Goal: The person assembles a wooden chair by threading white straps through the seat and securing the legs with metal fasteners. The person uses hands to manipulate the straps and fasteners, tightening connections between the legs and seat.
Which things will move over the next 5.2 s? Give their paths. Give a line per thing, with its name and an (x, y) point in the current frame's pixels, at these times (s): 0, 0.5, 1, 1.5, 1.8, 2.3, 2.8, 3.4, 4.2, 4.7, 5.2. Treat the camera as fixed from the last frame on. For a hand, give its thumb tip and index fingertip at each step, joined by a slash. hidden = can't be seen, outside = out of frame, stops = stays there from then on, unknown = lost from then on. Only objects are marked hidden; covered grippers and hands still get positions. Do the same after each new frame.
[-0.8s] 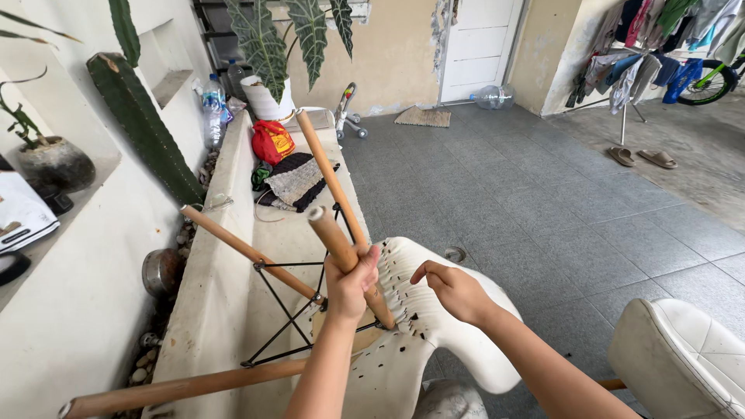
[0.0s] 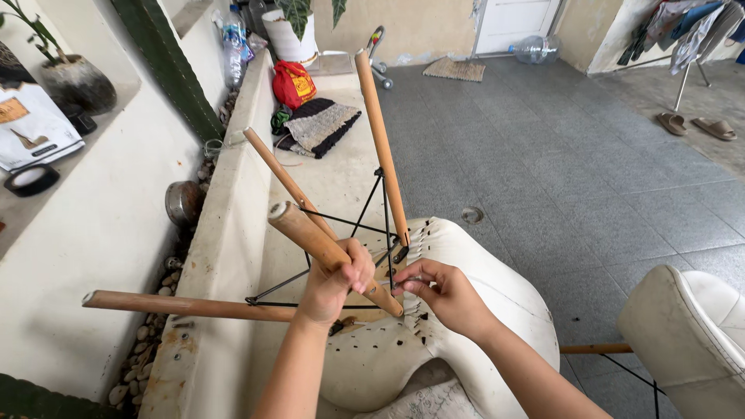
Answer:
white padded chair with wooden legs: (407, 314) (402, 290) (392, 278) (393, 273) (392, 270) (395, 269) (402, 269) (399, 273) (398, 272) (399, 284) (399, 285)
wooden chair leg: (329, 255) (330, 240) (337, 248) (339, 254) (336, 250) (330, 252) (325, 250) (329, 249) (338, 257) (353, 250) (352, 264)
small silver wrench: (403, 284) (395, 290) (400, 285) (402, 287) (401, 287) (401, 281) (398, 279) (393, 271) (399, 290) (461, 273) (458, 273)
left hand: (348, 273)/(350, 280) (349, 271)/(366, 258) (353, 273)/(366, 258) (357, 277)/(369, 262) (355, 275)/(368, 258) (353, 274)/(367, 262) (351, 274)/(367, 263) (353, 271)/(366, 260) (377, 285)/(372, 268) (364, 268)/(367, 258) (367, 276)/(370, 267)
right hand: (405, 289)/(399, 283) (391, 289)/(392, 289) (395, 289)/(399, 285) (390, 295)/(393, 289) (393, 296)/(393, 291) (392, 290)/(392, 283) (390, 288)/(395, 286) (383, 282)/(393, 270) (383, 292)/(403, 291) (392, 292)/(411, 287) (383, 292)/(386, 324)

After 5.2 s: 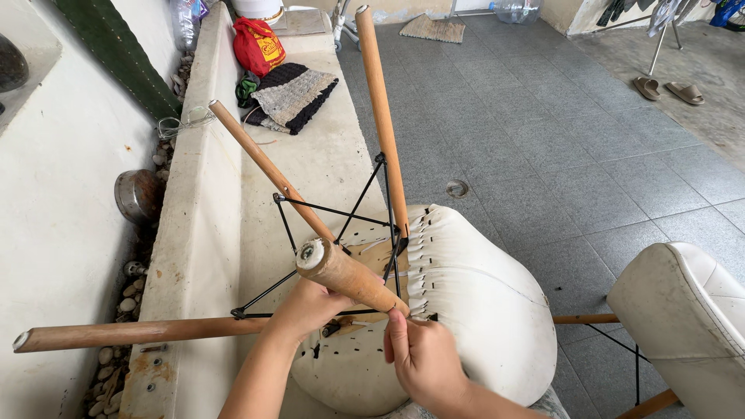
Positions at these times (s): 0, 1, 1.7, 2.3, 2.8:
wooden chair leg: (350, 278) (363, 249) (370, 251) (382, 228) (351, 258)
small silver wrench: (480, 290) (475, 293) (479, 276) (471, 264) (425, 354)
left hand: (369, 292)/(371, 280) (373, 272)/(381, 277) (382, 271)/(386, 278) (384, 262)/(388, 269) (368, 275)/(373, 269)
right hand: (391, 312)/(394, 347) (375, 326)/(411, 314) (391, 328)/(418, 309) (398, 288)/(415, 288) (420, 278)/(415, 315)

